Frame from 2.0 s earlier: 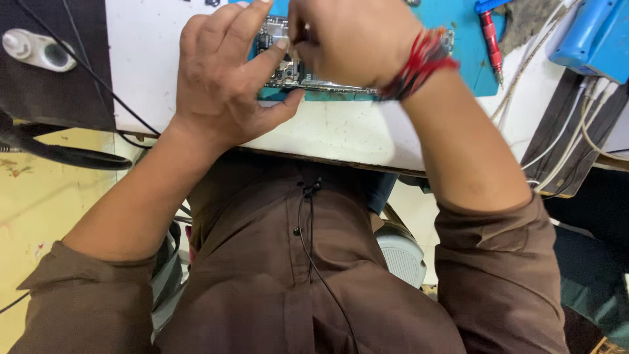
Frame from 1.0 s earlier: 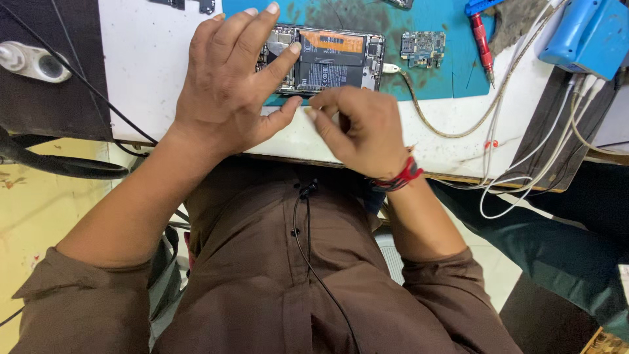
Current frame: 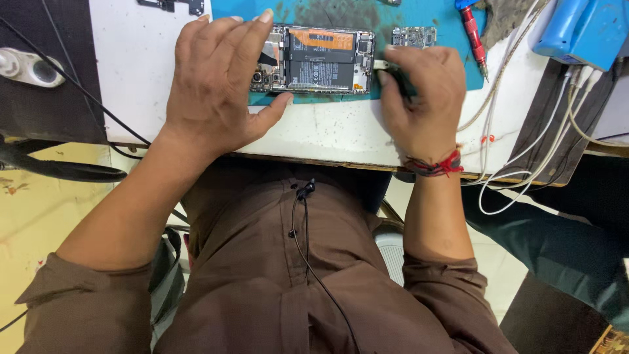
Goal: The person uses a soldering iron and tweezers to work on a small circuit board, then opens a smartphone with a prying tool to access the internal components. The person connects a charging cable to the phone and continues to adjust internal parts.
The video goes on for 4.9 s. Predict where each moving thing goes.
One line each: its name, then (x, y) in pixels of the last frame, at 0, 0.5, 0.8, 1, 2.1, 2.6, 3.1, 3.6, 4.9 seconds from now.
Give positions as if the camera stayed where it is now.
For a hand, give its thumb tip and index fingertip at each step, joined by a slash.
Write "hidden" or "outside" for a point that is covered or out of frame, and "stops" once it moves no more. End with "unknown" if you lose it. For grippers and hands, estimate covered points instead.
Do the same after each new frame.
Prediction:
white charging cable: (466, 125) (462, 129) (465, 129) (479, 120) (480, 119) (484, 113) (493, 99) (452, 126) (452, 126)
small circuit board: (414, 37) (414, 37) (418, 35) (427, 33) stops
left hand: (281, 97)/(261, 22) (277, 95)/(258, 29) (278, 95)/(270, 41) (280, 95)/(274, 49) stops
right hand: (393, 79)/(392, 59) (388, 71)/(388, 59) (388, 74)/(391, 61) (401, 70)/(404, 61) (397, 71)/(399, 67) (399, 69)/(393, 67) (401, 64)/(400, 69) (365, 84)/(369, 81) (345, 91)/(351, 87)

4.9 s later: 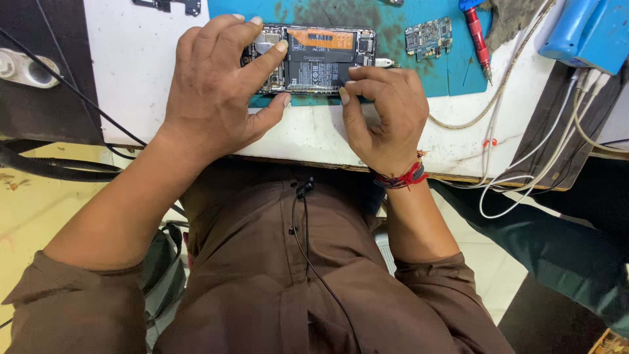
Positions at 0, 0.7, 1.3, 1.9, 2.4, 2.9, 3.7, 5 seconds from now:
opened smartphone: (311, 60) (311, 60) (310, 59) (310, 60) (311, 60) (310, 62) (263, 64) (264, 62)
white charging cable: (452, 127) (452, 127) (452, 127) (476, 121) (479, 121) (463, 138) (455, 133) (455, 133)
left hand: (279, 98)/(275, 52) (279, 97)/(276, 51) (279, 97)/(275, 51) (279, 97)/(275, 51) (279, 97)/(275, 51) (281, 97)/(272, 44) (278, 95)/outside (277, 97)/(222, 6)
right hand: (347, 91)/(353, 87) (354, 87)/(358, 80) (357, 74)/(363, 54) (390, 69)/(392, 37) (390, 71)/(396, 43) (397, 62)/(400, 44) (284, 56)/(284, 47) (280, 68)/(281, 48)

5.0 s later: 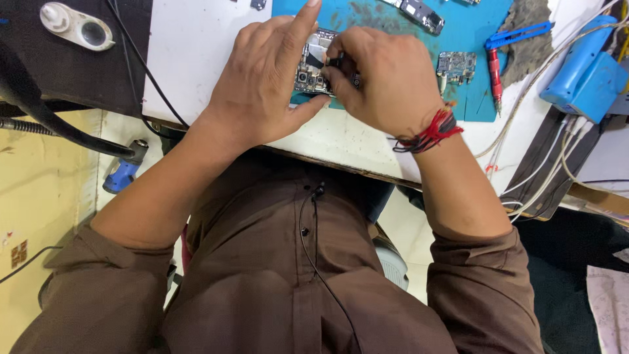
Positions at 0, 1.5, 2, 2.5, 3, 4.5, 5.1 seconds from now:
opened smartphone: (319, 67) (353, 75) (353, 86) (354, 47) (333, 46) stops
blue pry tool: (519, 35) (519, 35) (480, 47) (478, 77) (401, 89) (409, 83) (401, 81)
left hand: (319, 100)/(304, 10) (318, 62)/(321, 47) (346, 135)/(337, 52) (323, 96)/(351, 47) (348, 121)/(348, 91) (349, 119)/(342, 101) (351, 120)/(342, 103)
right hand: (332, 74)/(337, 56) (358, 129)/(379, 113) (508, 22)/(533, 30) (461, 84)/(467, 63) (396, 101)/(402, 82) (407, 102)/(409, 83) (411, 102)/(402, 80)

